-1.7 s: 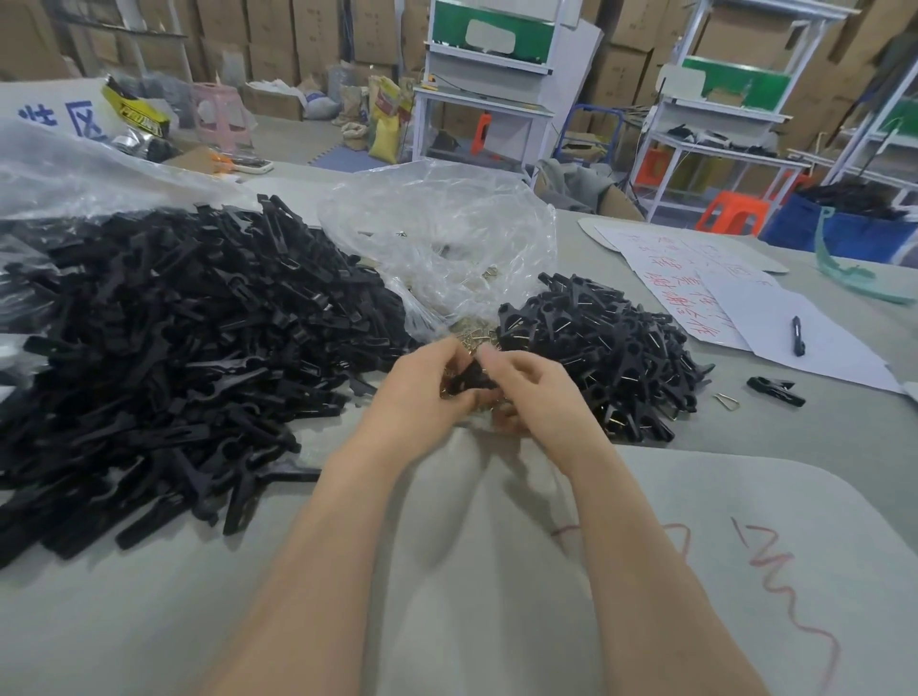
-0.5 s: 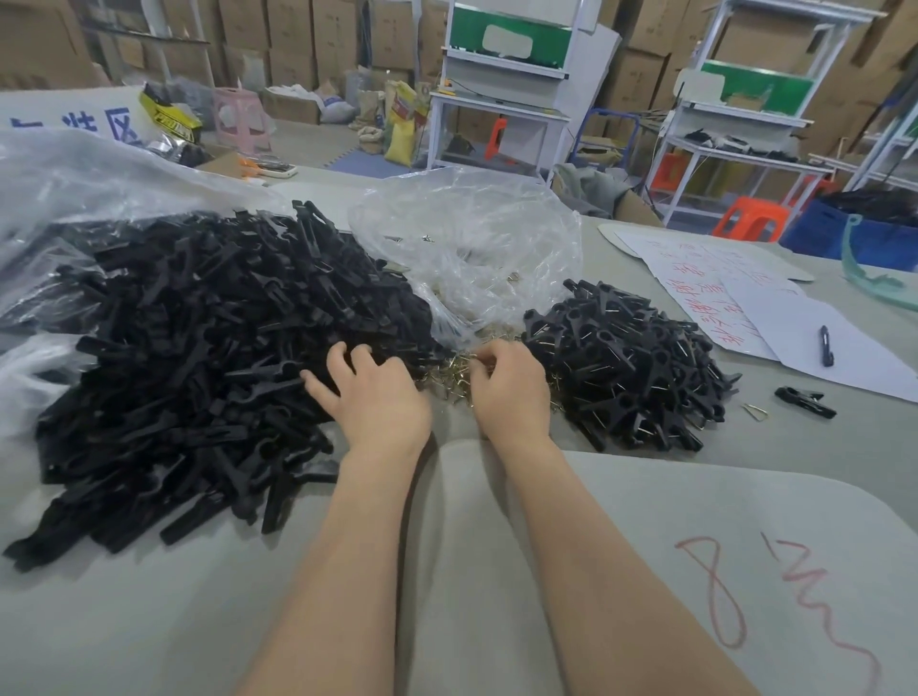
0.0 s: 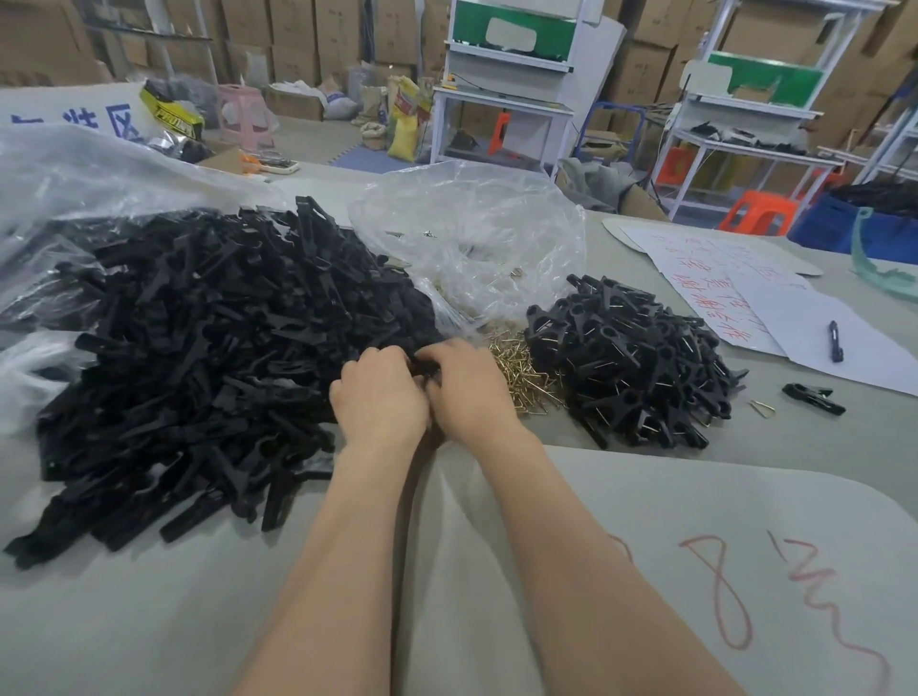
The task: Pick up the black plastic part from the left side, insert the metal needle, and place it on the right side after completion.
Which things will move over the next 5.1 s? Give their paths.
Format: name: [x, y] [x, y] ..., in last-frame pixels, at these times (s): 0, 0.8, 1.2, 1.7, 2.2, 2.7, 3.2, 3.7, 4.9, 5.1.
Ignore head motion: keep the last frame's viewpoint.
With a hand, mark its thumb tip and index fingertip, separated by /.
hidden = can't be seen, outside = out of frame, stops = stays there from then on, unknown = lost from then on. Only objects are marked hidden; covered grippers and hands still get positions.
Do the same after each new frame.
black plastic clip: [422, 367] [449, 317] [494, 351] [490, 349] [492, 352] [492, 352] [497, 349] [458, 322] [450, 327] [451, 326]
left hand: [412, 367]/[403, 359] [443, 331]/[448, 324] [482, 354]/[481, 351] [484, 364]/[487, 352] [488, 364]/[491, 353] [488, 367]/[490, 357] [491, 360]/[490, 349] [465, 334]/[459, 340] stops
right hand: [430, 373]/[416, 347] [483, 333]/[478, 321] [502, 368]/[494, 346] [497, 365]/[493, 348] [506, 358]/[500, 350] [505, 360]/[499, 349] [500, 359]/[500, 355] [496, 367]/[476, 346] [535, 359]/[527, 344] [537, 363]/[520, 353]

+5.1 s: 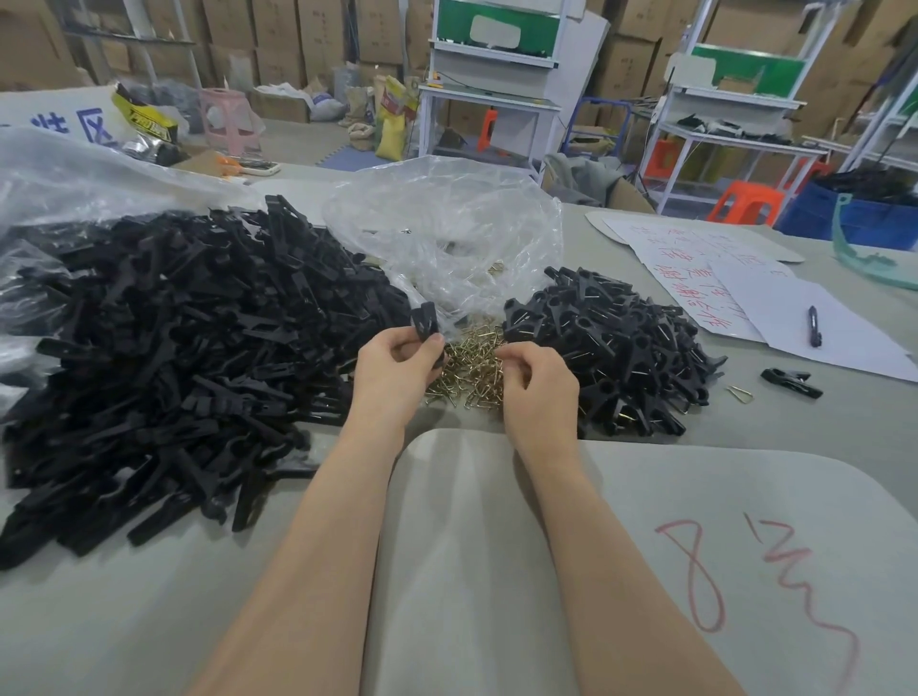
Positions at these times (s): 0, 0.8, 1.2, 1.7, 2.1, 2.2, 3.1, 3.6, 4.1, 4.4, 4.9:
black plastic clip: [426, 321] [463, 360] [473, 365] [476, 371] [480, 377] [481, 377] [501, 371] [478, 355] [515, 320] [524, 329] hidden
brass wire spring needle: [498, 353] [505, 340] [494, 351] [499, 358] [501, 362] [501, 364] [508, 355] [483, 336] [523, 315] hidden hidden
black plastic clip: hidden hidden hidden hidden hidden hidden hidden hidden [332, 327] [353, 324] [360, 323]
left hand: [437, 333]/[432, 331] [461, 375]/[473, 348] [466, 382]/[480, 350] [469, 387]/[484, 364] [480, 394]/[491, 371] [481, 394]/[494, 370] [504, 383]/[512, 355] [483, 369]/[481, 326] [341, 315]/[343, 293] [364, 313]/[367, 294] [371, 314]/[379, 294]
right hand: [514, 355]/[497, 346] [508, 342]/[508, 333] [497, 350]/[500, 344] [504, 357]/[510, 357] [505, 360]/[512, 361] [503, 364]/[513, 363] [496, 353]/[480, 371] [486, 337]/[495, 342] [537, 315]/[531, 292] [541, 345]/[556, 309] [566, 335]/[552, 317]

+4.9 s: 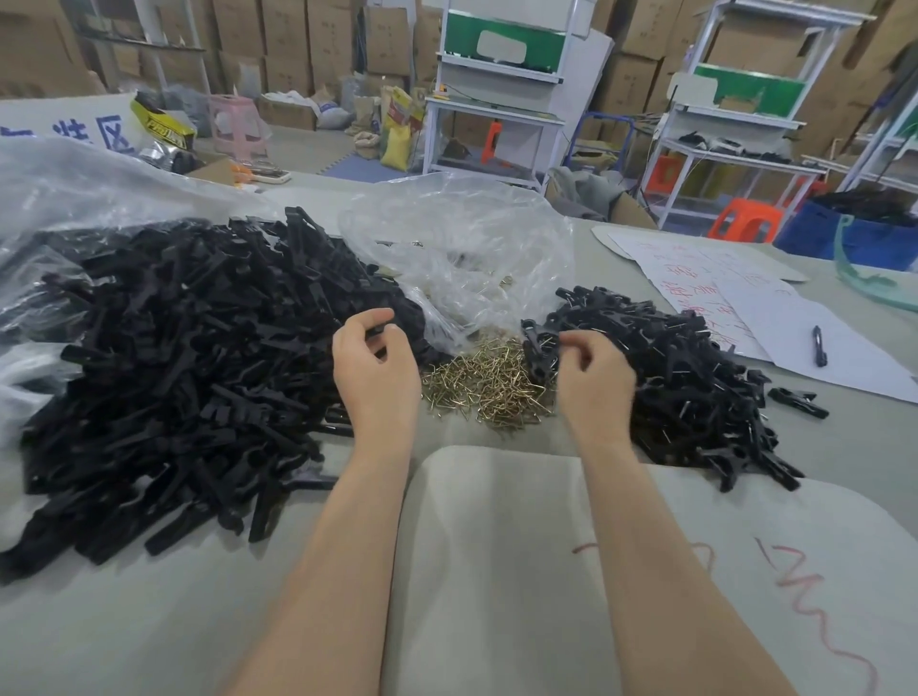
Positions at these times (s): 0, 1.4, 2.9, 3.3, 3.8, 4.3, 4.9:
black plastic clip: [376, 334] [438, 337] [489, 360] [490, 363] [488, 357] [433, 327] [454, 341]
left hand: [387, 325]/[395, 306] [431, 330]/[432, 321] [481, 365]/[481, 353] [487, 370]/[488, 366] [497, 362]/[490, 367] [432, 329]/[443, 332] [463, 348]/[460, 348]
right hand: [577, 350]/[563, 332] [461, 342]/[451, 332] [505, 371]/[502, 342] [507, 372]/[502, 337] [505, 365]/[500, 331] [478, 404]/[492, 377] [532, 358]/[523, 357]

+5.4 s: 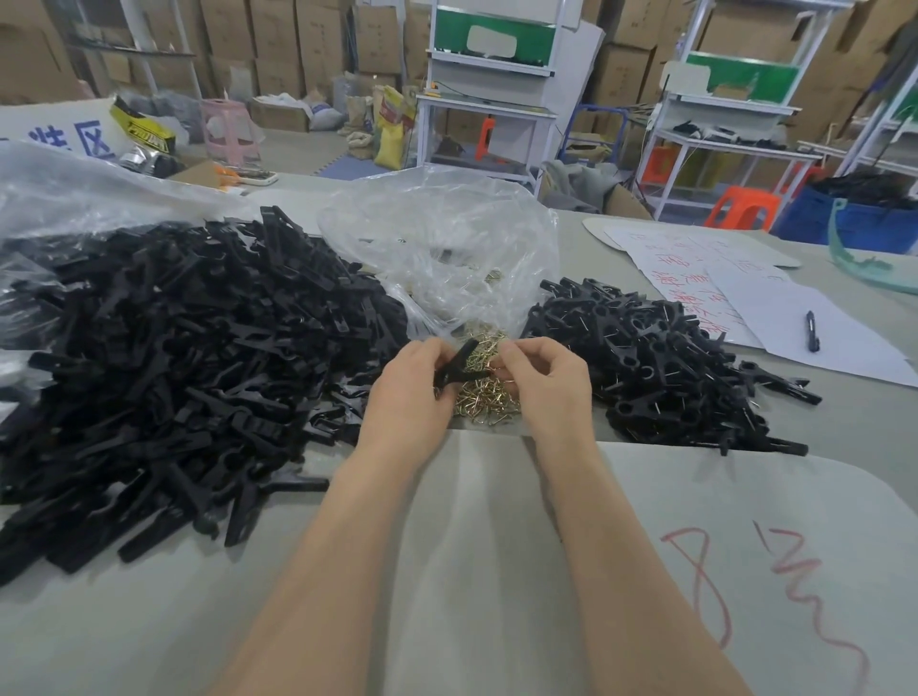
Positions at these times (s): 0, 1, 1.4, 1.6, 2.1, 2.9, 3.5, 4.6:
black plastic clip: [460, 367] [474, 373] [477, 374] [478, 374] [495, 371] [489, 379] [483, 374] hidden
brass wire spring needle: [496, 349] [494, 357] [499, 361] [497, 361] [509, 355] [499, 368] [486, 364] hidden
left hand: [454, 381]/[461, 360] [478, 389]/[479, 371] [476, 387]/[478, 371] [477, 388]/[482, 370] [492, 384]/[492, 362] [485, 391]/[496, 359] [479, 392]/[487, 357] [374, 358]/[370, 340]
right hand: [498, 343]/[496, 349] [499, 349]/[497, 361] [504, 353]/[499, 367] [501, 359]/[496, 370] [500, 343]/[482, 372] [495, 369]/[481, 382] [472, 365]/[471, 374] [400, 357]/[406, 352]

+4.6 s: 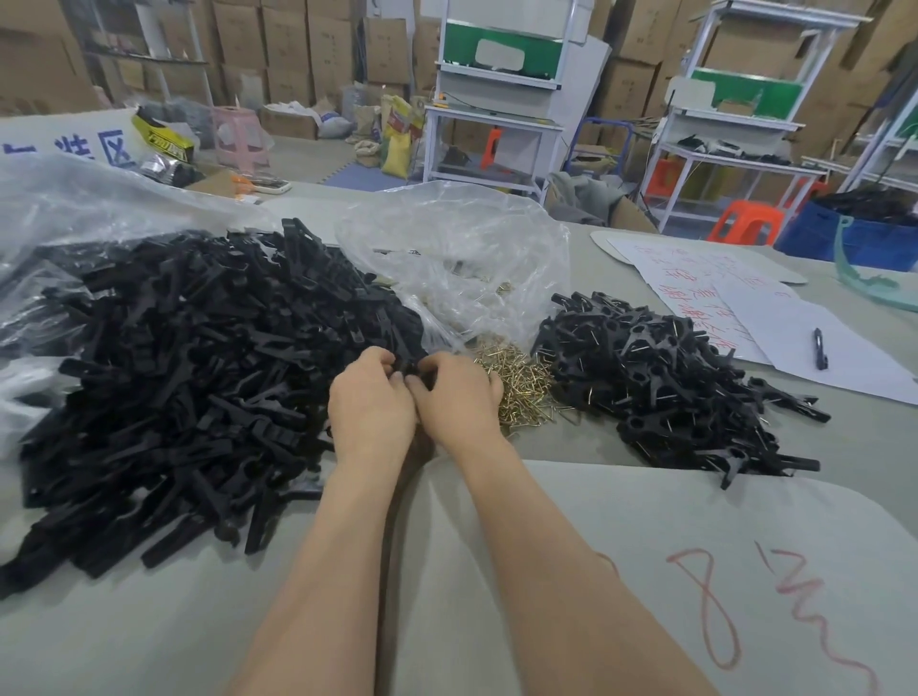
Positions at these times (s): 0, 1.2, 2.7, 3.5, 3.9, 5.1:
black plastic clip: [406, 369] [489, 373] [429, 349] [446, 353] [455, 349] [473, 364]
brass wire spring needle: hidden hidden hidden [514, 381] [519, 372] [539, 365]
left hand: [389, 368]/[385, 351] [483, 381]/[480, 361] [426, 340]/[436, 347] [449, 346]/[455, 354] [463, 363]/[457, 360] [479, 378]/[471, 370]
right hand: [414, 368]/[419, 362] [502, 370]/[499, 359] [479, 406]/[493, 391] [516, 393]/[502, 361] [525, 379]/[514, 374] [547, 370]/[541, 356]

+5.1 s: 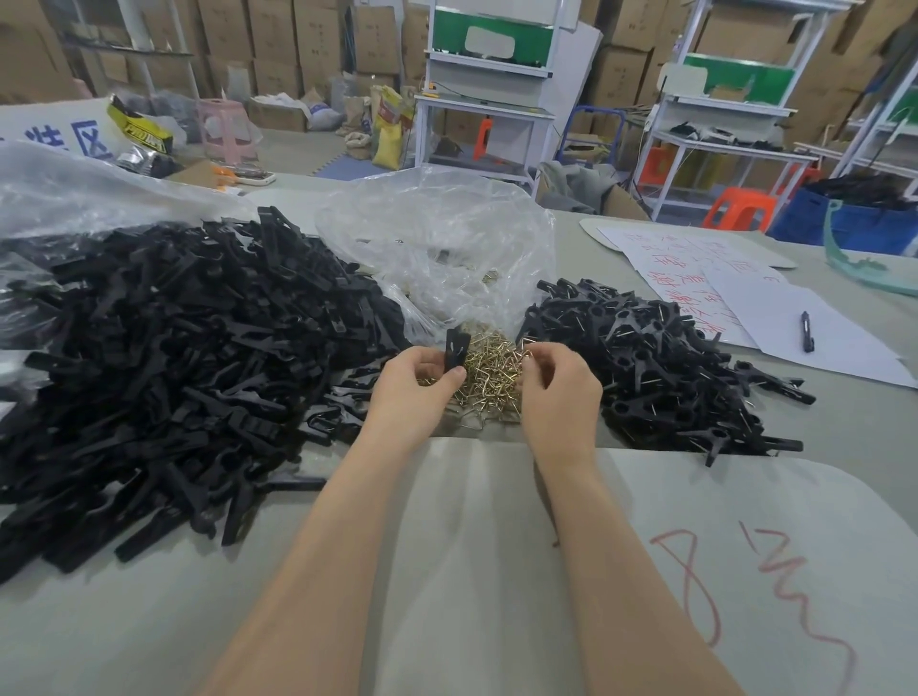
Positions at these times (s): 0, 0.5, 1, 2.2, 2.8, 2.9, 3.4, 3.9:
black plastic clip: [456, 352] [470, 370] [477, 373] [479, 381] [510, 353] [508, 349] [498, 368] [496, 386]
brass wire spring needle: [524, 352] [495, 351] [499, 358] [499, 369] [529, 333] [525, 329] [509, 346] [504, 368]
left hand: [463, 366]/[455, 357] [462, 382]/[469, 353] [473, 387]/[481, 361] [473, 395]/[481, 374] [508, 374]/[511, 348] [506, 368]/[507, 339] [500, 383]/[495, 363] [504, 397]/[499, 368]
right hand: [532, 356]/[526, 342] [495, 348]/[496, 358] [499, 352]/[498, 365] [495, 365]/[498, 379] [528, 323]/[503, 352] [524, 319]/[494, 349] [499, 347]/[469, 375] [497, 372]/[464, 394]

